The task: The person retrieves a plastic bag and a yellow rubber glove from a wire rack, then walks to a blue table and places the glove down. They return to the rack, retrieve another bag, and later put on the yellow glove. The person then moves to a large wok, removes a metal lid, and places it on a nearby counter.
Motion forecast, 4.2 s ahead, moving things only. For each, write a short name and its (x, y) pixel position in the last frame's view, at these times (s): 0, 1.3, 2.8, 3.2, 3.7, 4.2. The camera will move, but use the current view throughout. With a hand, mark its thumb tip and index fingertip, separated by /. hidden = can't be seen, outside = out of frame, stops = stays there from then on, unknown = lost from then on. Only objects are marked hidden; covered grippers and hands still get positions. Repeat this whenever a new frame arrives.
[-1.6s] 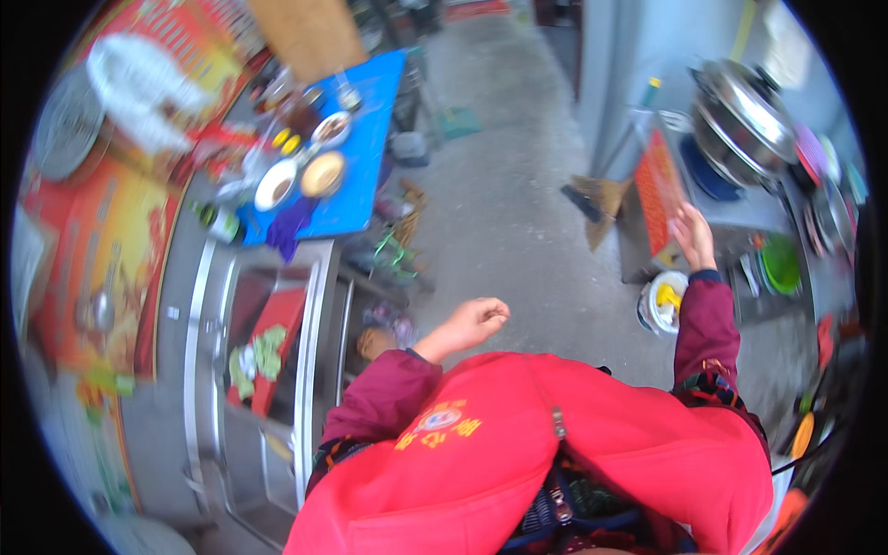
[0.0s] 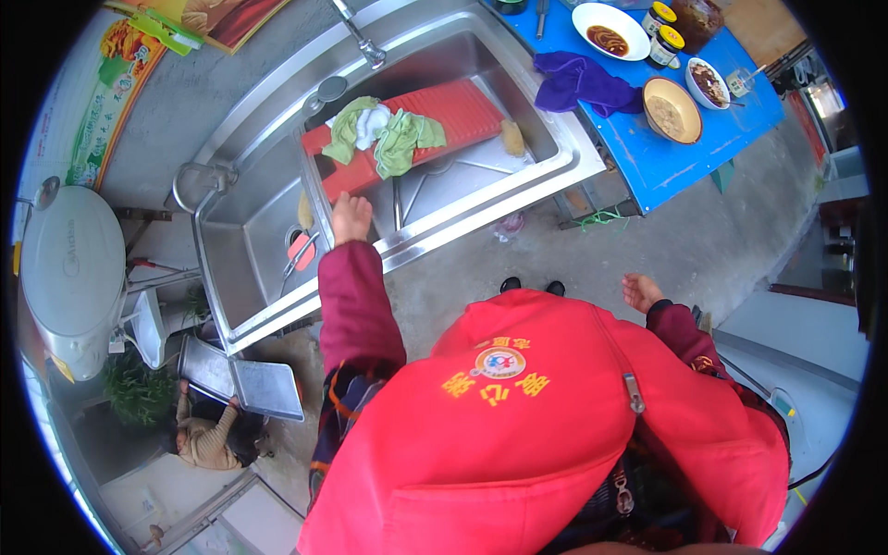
left hand: (342, 190)/(350, 190) (315, 158)/(323, 155) (704, 134)/(703, 161) (760, 180)/(757, 192) (778, 123)/(778, 131) (800, 175)/(798, 178)
right hand: (627, 275)/(625, 278) (628, 270)/(626, 270) (699, 324)/(698, 327) (730, 321)/(729, 321) (759, 316)/(760, 315) (781, 300)/(779, 299)

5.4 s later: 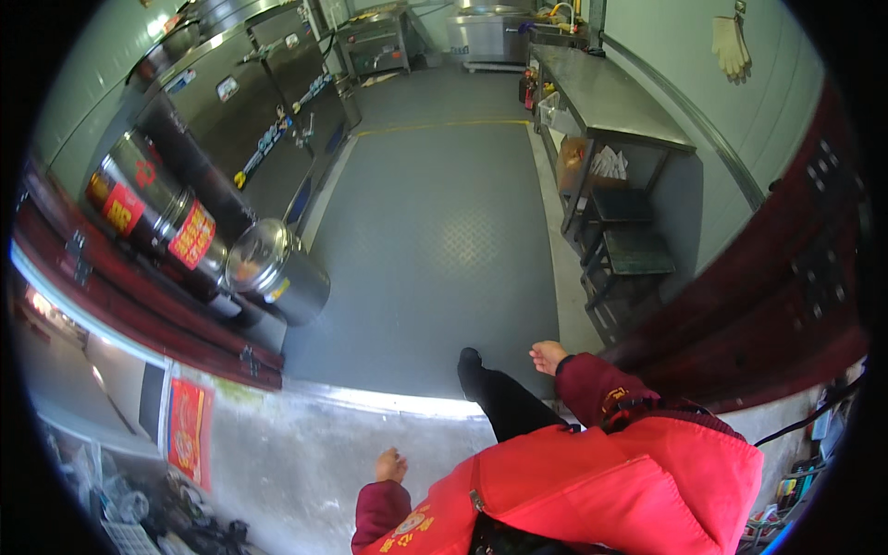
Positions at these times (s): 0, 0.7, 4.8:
left hand: (392, 448)/(394, 451) (347, 332)/(345, 335) outside
right hand: (533, 348)/(533, 347) (537, 252)/(537, 254) unknown

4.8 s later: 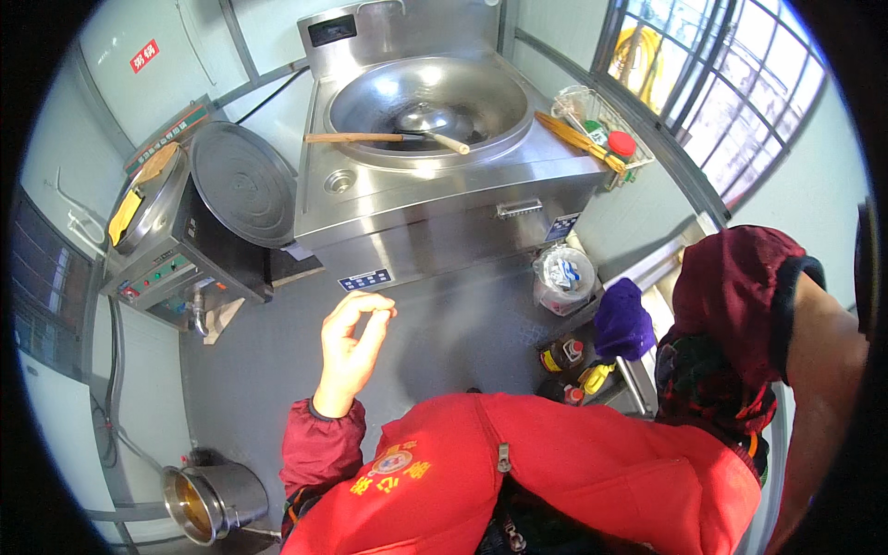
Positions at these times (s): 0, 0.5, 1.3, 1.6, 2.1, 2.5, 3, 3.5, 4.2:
round metal lid with glass center and knob: (427, 119) (427, 119) (427, 119) (427, 119) (422, 120) (421, 119) (454, 61) (476, 63) (553, 97)
left hand: (386, 317)/(388, 311) (387, 220)/(391, 218) (398, 190)/(395, 188) (386, 214)/(371, 208) (390, 212)/(371, 211) (391, 210)/(373, 210) (389, 209)/(372, 208) (388, 208)/(372, 207) (397, 195)/(388, 189)

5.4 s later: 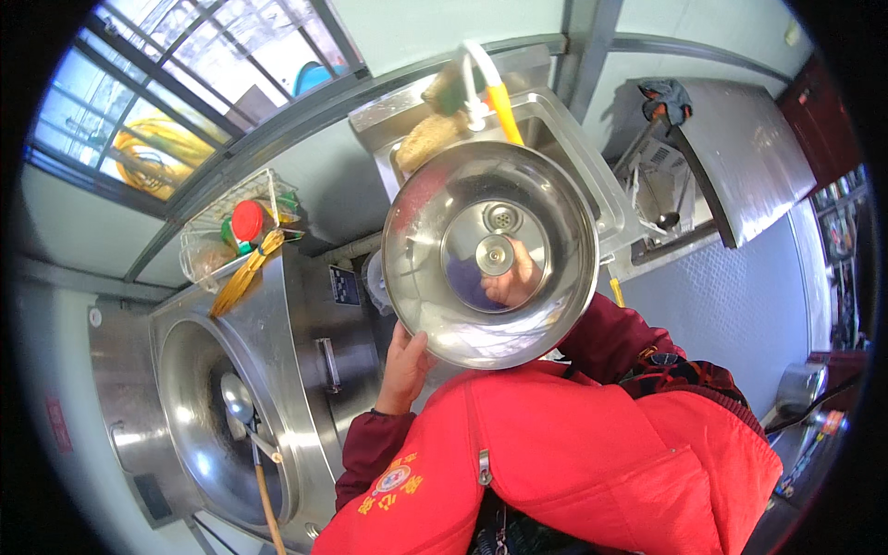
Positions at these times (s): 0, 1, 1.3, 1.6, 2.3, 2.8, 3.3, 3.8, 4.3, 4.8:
round metal lid with glass center and knob: (490, 255) (717, 206) (737, 198) (735, 186) (744, 177) stops
purple cleaning cloth: (483, 287) (483, 287) (483, 287) (483, 287) (483, 287) (485, 295) (501, 273) (504, 297) (500, 294) (516, 223)
left hand: (423, 331)/(420, 308) (532, 274)/(532, 295) (590, 271)/(591, 289) (591, 277)/(595, 292) (500, 404)/(507, 405) (447, 477)/(454, 476) (440, 440)/(447, 440) (491, 323)/(484, 319) (473, 312)/(473, 297) (482, 285)/(435, 222)
right hand: (507, 239)/(485, 250) (738, 207)/(748, 210) (750, 188)/(758, 197) (752, 180)/(759, 184) (603, 242)/(600, 234) (518, 292)/(516, 282) (519, 245)/(507, 255) (509, 325)/(498, 318) (528, 303)/(520, 300) (482, 251)/(477, 270)

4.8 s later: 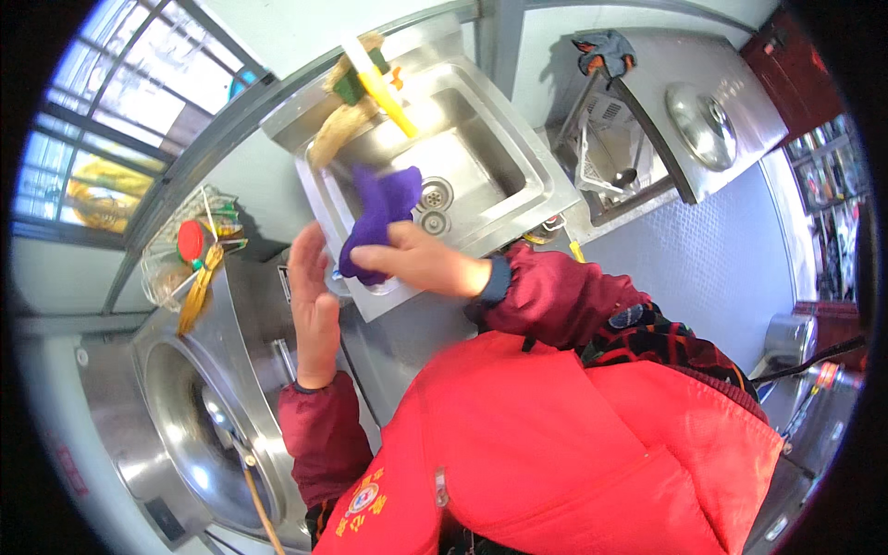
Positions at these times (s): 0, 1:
purple cleaning cloth: (379, 219) (454, 245)
left hand: (347, 289)/(313, 228) (319, 259)/(338, 244)
right hand: (354, 252)/(358, 269) (597, 123)/(571, 124)

